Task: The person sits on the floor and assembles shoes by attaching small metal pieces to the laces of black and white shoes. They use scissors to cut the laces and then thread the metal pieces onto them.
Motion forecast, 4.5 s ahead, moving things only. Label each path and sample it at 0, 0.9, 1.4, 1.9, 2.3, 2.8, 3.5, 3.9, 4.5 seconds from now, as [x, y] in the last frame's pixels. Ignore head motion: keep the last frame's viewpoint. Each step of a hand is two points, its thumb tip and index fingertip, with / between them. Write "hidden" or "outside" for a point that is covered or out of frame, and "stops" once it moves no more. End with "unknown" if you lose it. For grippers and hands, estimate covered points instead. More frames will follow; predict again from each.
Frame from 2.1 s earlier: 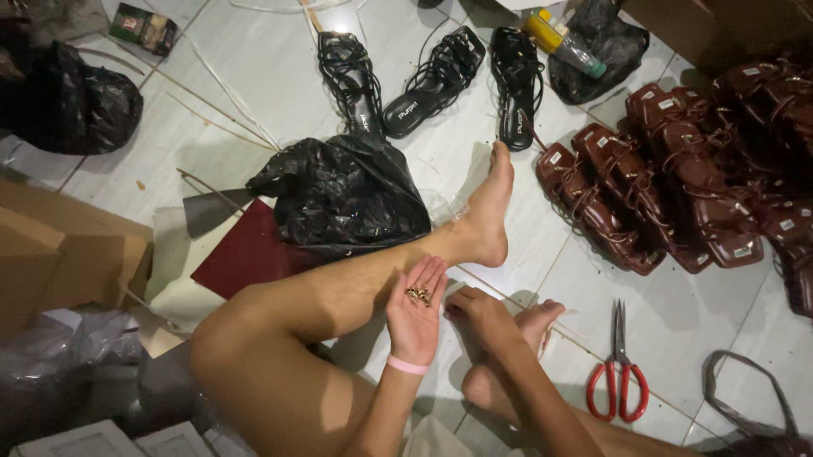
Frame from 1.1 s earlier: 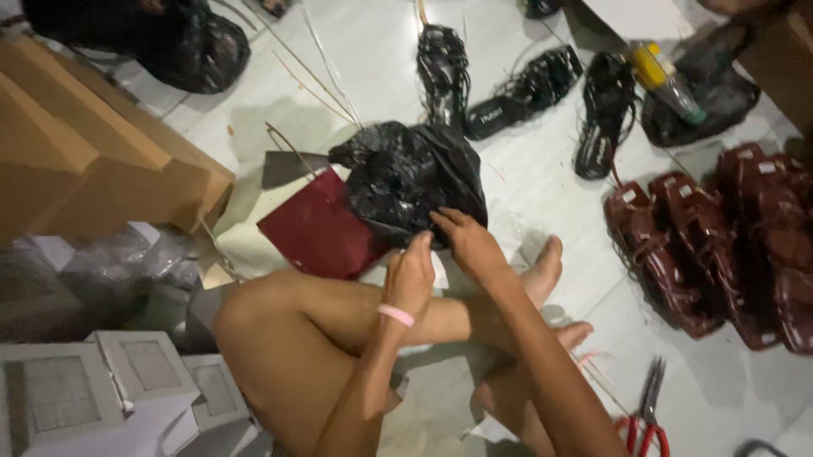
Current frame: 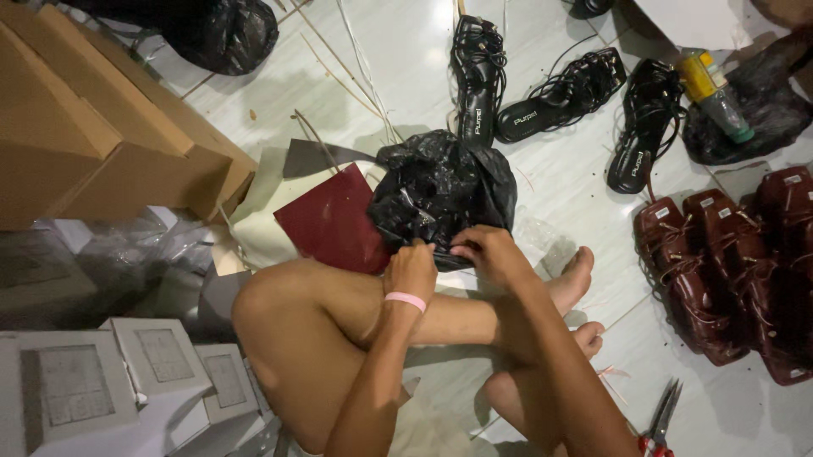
crumpled black plastic bag: [442, 198] [449, 193] [454, 197] [451, 200] [451, 200] [449, 193] [461, 199] stops
left hand: [429, 247]/[424, 257] [437, 244]/[431, 239] [444, 253]/[439, 245] [431, 254]/[445, 261] [440, 259]/[458, 263] [435, 246]/[439, 238] [428, 247]/[419, 232] [432, 256]/[430, 252] [430, 250]/[425, 250]
right hand: [442, 247]/[443, 237] [444, 269]/[437, 253] [452, 241]/[453, 234] [457, 276]/[452, 261] [452, 296]/[445, 274] [446, 231]/[431, 211] [460, 235]/[460, 222] [449, 259]/[434, 249] [452, 273]/[435, 253]

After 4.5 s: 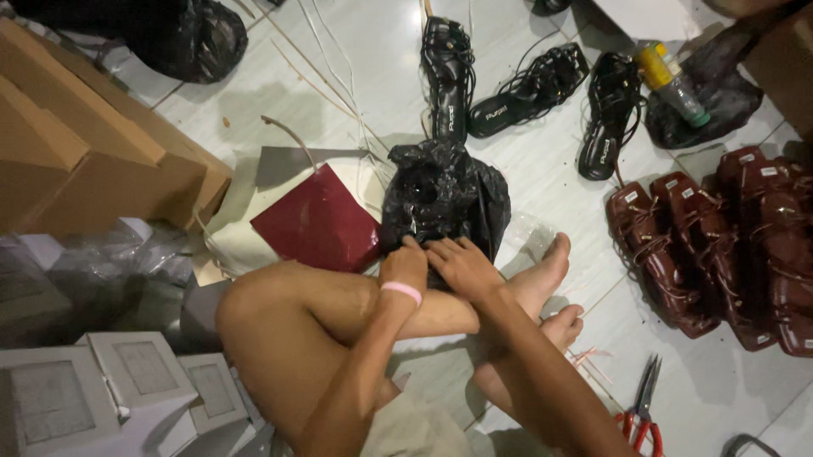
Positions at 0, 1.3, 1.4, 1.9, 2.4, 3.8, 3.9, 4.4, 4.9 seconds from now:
handful of small gold metal pieces: hidden [371, 259] [378, 257] [400, 266] hidden [403, 276] [408, 270] hidden hidden
left hand: [415, 247]/[410, 247] [370, 233]/[375, 249] [375, 232]/[383, 246] [385, 237]/[414, 236] [402, 223]/[418, 240] [394, 242]/[411, 245] [403, 245]/[418, 252] [416, 238]/[429, 246] [405, 244]/[397, 211]
right hand: [437, 267]/[420, 249] [441, 272]/[420, 255] [447, 268]/[427, 251] [442, 259]/[442, 244] [428, 260]/[417, 246] [436, 257]/[434, 243] [421, 271]/[420, 257] [450, 241]/[445, 226] [442, 237]/[427, 209]

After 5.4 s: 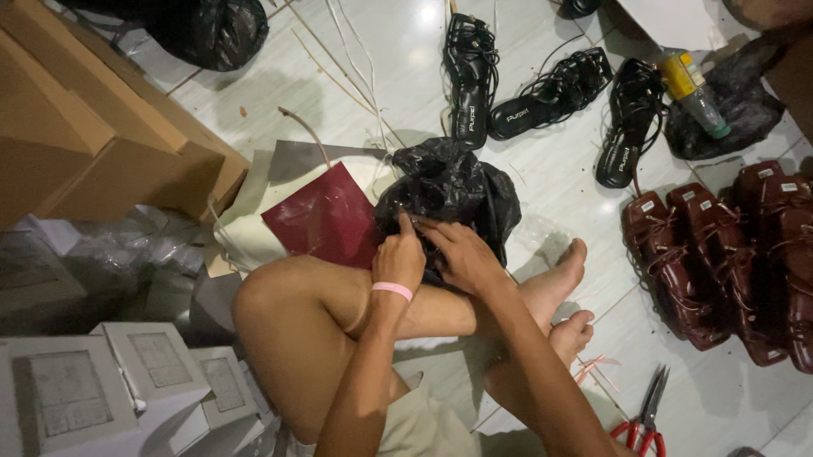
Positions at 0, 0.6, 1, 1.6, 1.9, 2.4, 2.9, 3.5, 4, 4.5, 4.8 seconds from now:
handful of small gold metal pieces: hidden hidden hidden [500, 315] [532, 327] [559, 334] [559, 343] hidden hidden hidden hidden
left hand: [413, 242]/[398, 209] [407, 232]/[393, 205] [405, 211]/[407, 203] [498, 284]/[512, 288] [540, 290]/[554, 301] [587, 316]/[593, 311] [589, 330]/[598, 313] [759, 359]/[767, 336] outside outside outside
right hand: [438, 259]/[422, 226] [433, 236]/[426, 217] [454, 236]/[457, 230] [529, 322]/[520, 309] [588, 348]/[567, 324] [622, 346]/[605, 309] [631, 353]/[608, 317] [775, 339]/[755, 341] outside outside outside

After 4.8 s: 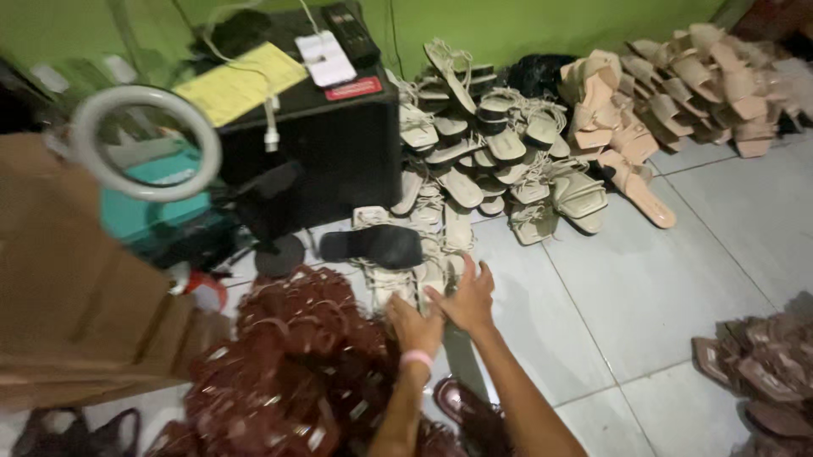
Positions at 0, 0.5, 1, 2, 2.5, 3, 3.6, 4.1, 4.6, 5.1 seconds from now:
stack of cream strappy sandals: [387, 273] [393, 287] [468, 379] outside outside outside outside outside outside outside
cream strappy sandal: [432, 277] [441, 302] [518, 359] outside outside outside outside stops
cream strappy sandal: [457, 236] [462, 251] [559, 334] outside outside outside outside stops
black-soled sandal: [371, 246] [371, 246] [411, 313] hidden hidden hidden hidden hidden hidden hidden
left hand: [434, 296]/[392, 285] [420, 302]/[368, 294] [481, 379]/[481, 372] outside outside outside outside outside outside outside
right hand: [424, 291]/[464, 252] [431, 300]/[457, 267] [536, 368]/[587, 335] outside outside outside outside outside outside outside

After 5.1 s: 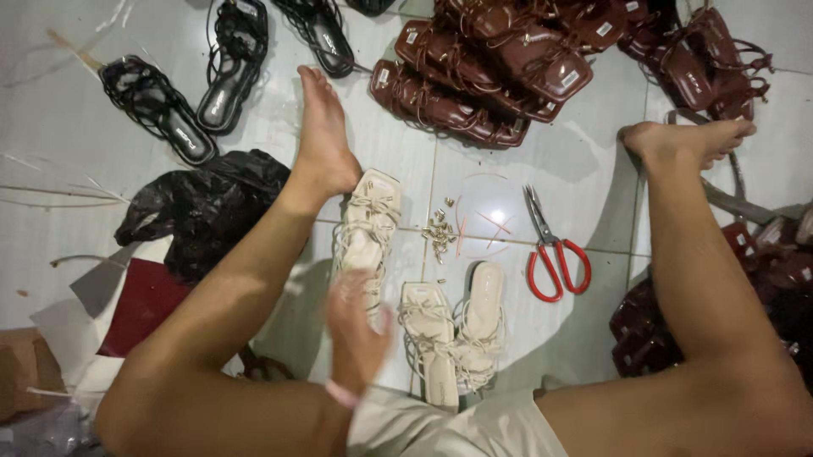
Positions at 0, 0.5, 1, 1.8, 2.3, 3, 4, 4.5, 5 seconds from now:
red-handled scissors: [551, 246] [551, 246] [551, 246] [551, 246] [551, 246] [551, 246] [556, 265] [484, 365] [476, 365]
cream strappy sandal: [429, 343] [429, 343] [429, 343] [429, 343] [429, 343] [429, 343] [429, 343] [407, 308] [409, 305]
left hand: [392, 312]/[366, 275] [310, 81]/[296, 39] [288, 69]/[319, 75] [301, 65]/[311, 63] [301, 66]/[315, 69] [299, 79]/[314, 77] [443, 331]/[439, 335] [435, 323]/[433, 318] [438, 324]/[437, 319]
right hand: [704, 95]/[737, 139] [716, 72]/[735, 107] [591, 131]/[621, 78] [383, 304]/[372, 295] [387, 293]/[377, 286] [444, 292]/[441, 271] [544, 278]/[550, 273] [484, 362]/[473, 376] [477, 365]/[469, 368]

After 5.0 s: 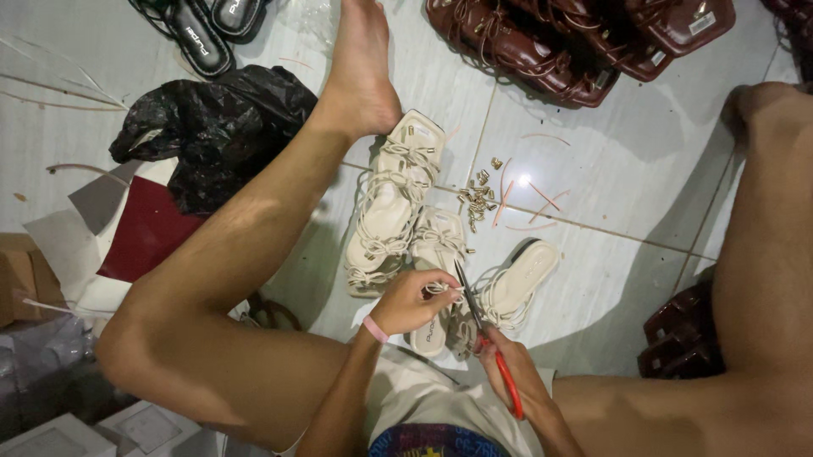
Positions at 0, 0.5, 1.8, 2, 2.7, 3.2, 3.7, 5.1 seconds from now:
red-handled scissors: [489, 343] [488, 343] [546, 317] [623, 283] [597, 250] [603, 252] stops
left hand: [456, 296]/[456, 289] [455, 294]/[456, 288] [453, 292]/[455, 285] [452, 295]/[454, 289] [444, 293]/[446, 278] [436, 268]/[433, 248] [439, 260]/[440, 249] [478, 257]/[485, 238]
right hand: [488, 340]/[478, 341] [484, 344]/[478, 339] [554, 312]/[533, 334] [602, 284]/[597, 314] [570, 245]/[589, 235] [553, 212]/[561, 210] [515, 212]/[537, 197] [470, 282]/[476, 262]

